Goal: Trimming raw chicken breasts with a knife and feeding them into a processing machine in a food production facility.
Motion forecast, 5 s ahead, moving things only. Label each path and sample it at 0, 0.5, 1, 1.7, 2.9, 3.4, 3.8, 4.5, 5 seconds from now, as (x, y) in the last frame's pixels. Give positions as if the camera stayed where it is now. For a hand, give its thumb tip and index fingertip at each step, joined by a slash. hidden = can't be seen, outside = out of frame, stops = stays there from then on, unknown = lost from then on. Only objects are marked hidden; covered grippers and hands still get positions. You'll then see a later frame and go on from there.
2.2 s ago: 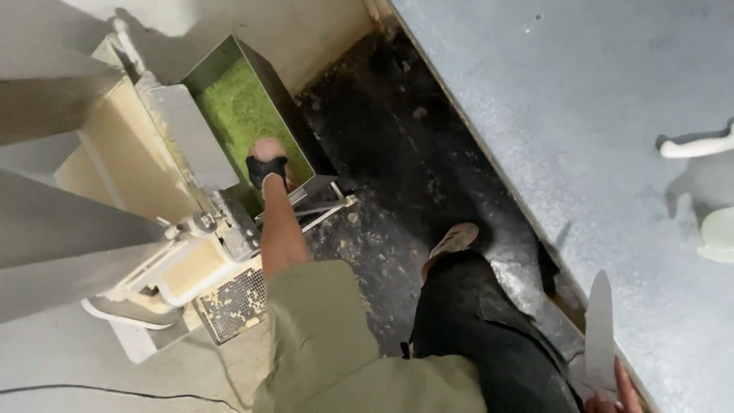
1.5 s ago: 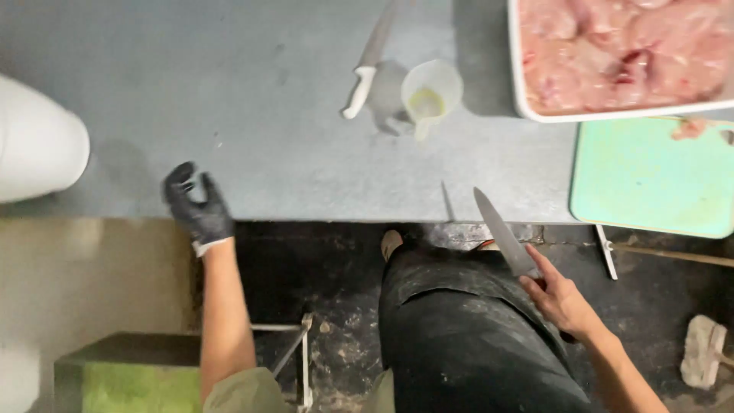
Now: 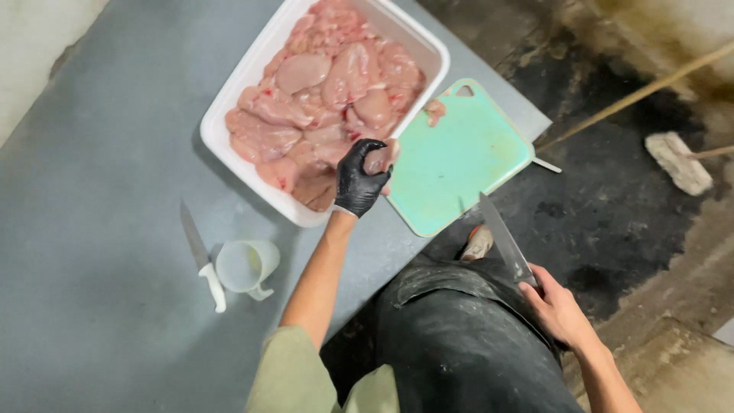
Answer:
large chef's knife: (510, 247) (568, 241) (534, 247) (505, 239) (433, 166) (418, 184) (434, 211) (538, 190) (516, 163)
raw chicken breast: (380, 161) (432, 175) stops
small chicken piece: hidden hidden hidden hidden hidden hidden (406, 171) (473, 132) (479, 141)
left hand: (386, 170)/(380, 151) (410, 182)/(386, 173) (435, 175)/(418, 161) (421, 174)/(416, 157) (418, 159)/(419, 154) (416, 166)/(416, 160) (410, 164)/(408, 159) (478, 169)/(466, 136) (488, 154)/(475, 131)
right hand: (524, 288)/(522, 270) (577, 281)/(575, 257) (543, 281)/(550, 278) (521, 274)/(524, 274) (443, 191)/(450, 204) (433, 205)/(441, 212) (454, 233)/(464, 239) (552, 220)/(559, 230) (538, 187)/(544, 197)

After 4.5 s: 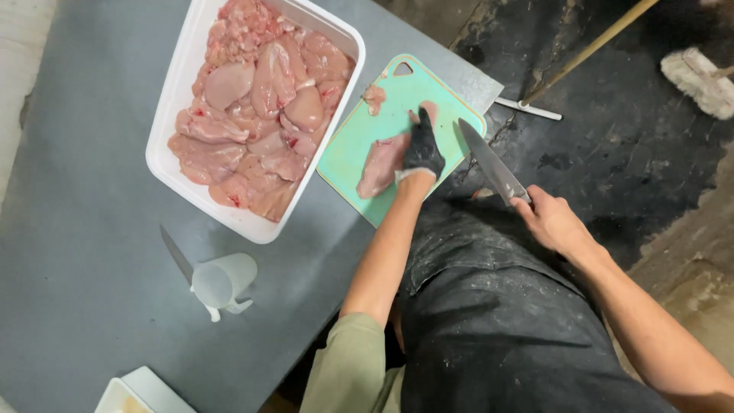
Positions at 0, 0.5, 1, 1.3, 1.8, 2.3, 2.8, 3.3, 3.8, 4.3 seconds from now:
large chef's knife: (498, 172) (473, 144) (467, 151) (472, 166) (512, 183) (510, 183) (461, 188) (432, 162) (414, 175) (403, 205)
raw chicken breast: (383, 165) (383, 165) (383, 165) (383, 165) (383, 165) (383, 165) (397, 163) (400, 160) stops
small chicken piece: (427, 114) (433, 124) (434, 126) (434, 129) (431, 142) (337, 215) (323, 212) stops
left hand: (440, 152)/(423, 119) (447, 135)/(428, 113) (448, 133)/(424, 112) (448, 135)/(424, 113) (428, 133)/(410, 115) (339, 213)/(308, 218) (400, 176)/(409, 151) (409, 174)/(414, 145) (408, 176)/(413, 145) (412, 183)/(412, 145)
right hand: (514, 204)/(526, 213) (498, 168)/(509, 176) (486, 176)/(495, 174) (497, 189)/(504, 187) (541, 207)/(554, 214) (538, 217)/(554, 225) (481, 224)/(489, 233) (449, 194)/(458, 209) (421, 195)/(431, 207) (414, 229)/(422, 242)

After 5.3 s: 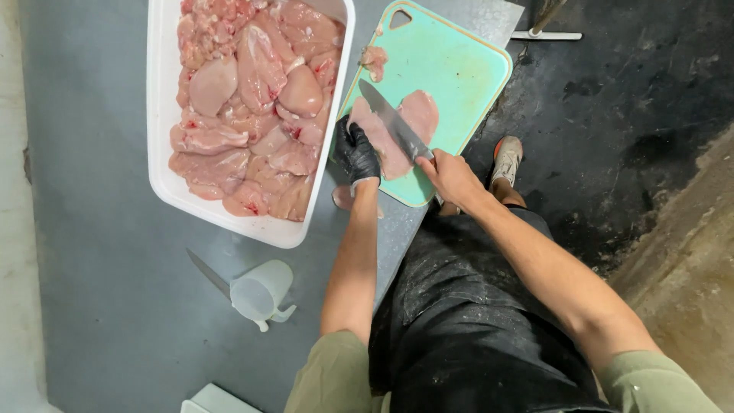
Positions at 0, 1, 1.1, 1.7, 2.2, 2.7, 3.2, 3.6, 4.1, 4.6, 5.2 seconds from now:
large chef's knife: (399, 128) (396, 171) (406, 186) (472, 179) (527, 158) (520, 140) (509, 148) (502, 103) (453, 74) (472, 125) (460, 139)
raw chicken breast: (411, 128) (402, 137) (402, 137) (410, 132) (425, 129) (432, 111) (431, 117) (433, 101) (434, 89) (438, 94) (437, 97)
thin chicken slice: (369, 128) (355, 182) (350, 189) (348, 204) stops
left hand: (350, 122)/(346, 114) (330, 200)/(329, 193) (326, 209)/(324, 201) (401, 151)/(373, 138) (431, 131)/(415, 117) (429, 141)/(415, 139) (421, 157)/(414, 155) (443, 130)/(429, 102) (453, 109)/(439, 76) (457, 116)/(445, 80) (461, 119)/(442, 77)
right hand: (420, 162)/(436, 173) (430, 198)/(451, 199) (440, 209)/(461, 209) (507, 213)/(528, 220) (553, 205)/(569, 219) (550, 190)/(570, 202) (542, 190)/(564, 201) (537, 138)/(555, 153) (482, 96)/(502, 113) (506, 139)/(525, 152) (476, 147)/(493, 160)

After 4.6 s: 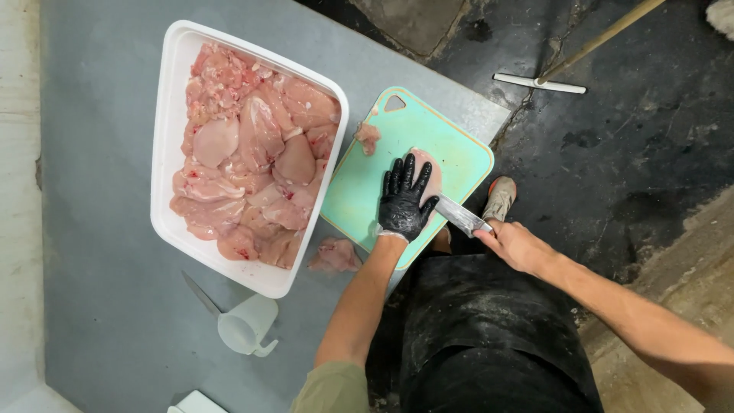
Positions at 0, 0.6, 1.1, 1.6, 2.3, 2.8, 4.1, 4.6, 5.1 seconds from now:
large chef's knife: (450, 211) (438, 219) (439, 251) (456, 293) (400, 206) (451, 284) (439, 264) (420, 243) (456, 291)
raw chicken breast: (421, 180) (420, 180) (421, 186) (407, 188) (408, 201) (409, 207) (413, 191) stops
thin chicken slice: hidden hidden hidden (373, 174) (374, 198) (328, 251) (333, 260) stops
left hand: (438, 197)/(429, 165) (441, 201)/(427, 162) (434, 188)/(428, 158) (354, 161)/(349, 154) (341, 188)/(341, 178) (302, 262)/(297, 255) (402, 223)/(401, 223) (393, 231)/(390, 233) (367, 169)/(354, 142)
right hand: (477, 232)/(494, 245) (451, 230)/(467, 242) (462, 275)/(478, 286) (490, 311)/(505, 317) (421, 236)/(437, 244) (482, 317)/(500, 315) (470, 299)/(486, 296) (444, 280)/(457, 277) (491, 324)/(505, 324)

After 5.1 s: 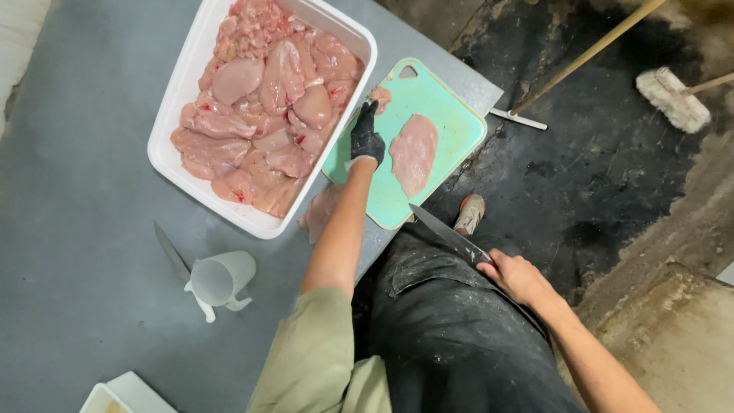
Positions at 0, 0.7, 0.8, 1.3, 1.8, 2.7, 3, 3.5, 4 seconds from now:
large chef's knife: (450, 236) (503, 203) (515, 195) (467, 170) (436, 142) (430, 190) (422, 203) (433, 225) (425, 151)
raw chicken breast: (414, 154) (409, 164) (420, 148) (429, 142) (431, 141) (427, 146) (427, 146) (417, 154) (425, 148)
left hand: (376, 126)/(369, 97) (423, 146)/(420, 137) (422, 143)/(416, 132) (422, 177)/(409, 152) (430, 150)/(416, 123) (431, 154)/(411, 120) (433, 152)/(412, 119) (389, 159)/(384, 140) (389, 124)/(385, 127)
right hand: (481, 264)/(492, 269) (519, 258)/(529, 246) (523, 250)/(532, 236) (495, 211)/(498, 210) (450, 180)/(457, 193) (439, 213)/(445, 227) (435, 228)/(441, 243) (451, 258)/(455, 258) (435, 192)/(440, 204)

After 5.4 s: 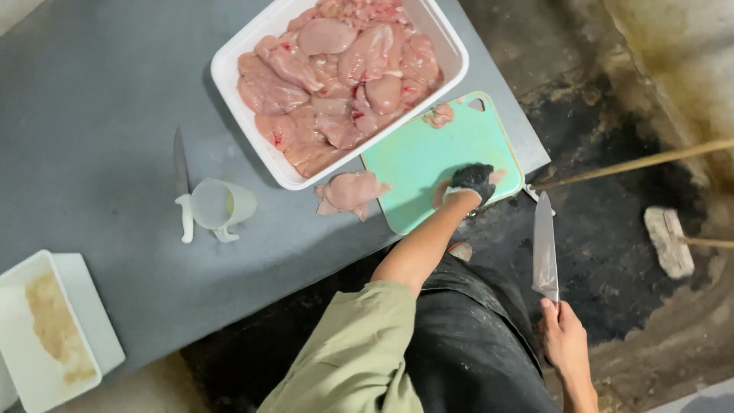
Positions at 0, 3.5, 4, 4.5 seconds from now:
large chef's knife: (545, 255) hidden hidden (468, 274)
left hand: (497, 173)/(484, 169) outside (269, 20)/(245, 24) (291, 68)/(266, 50)

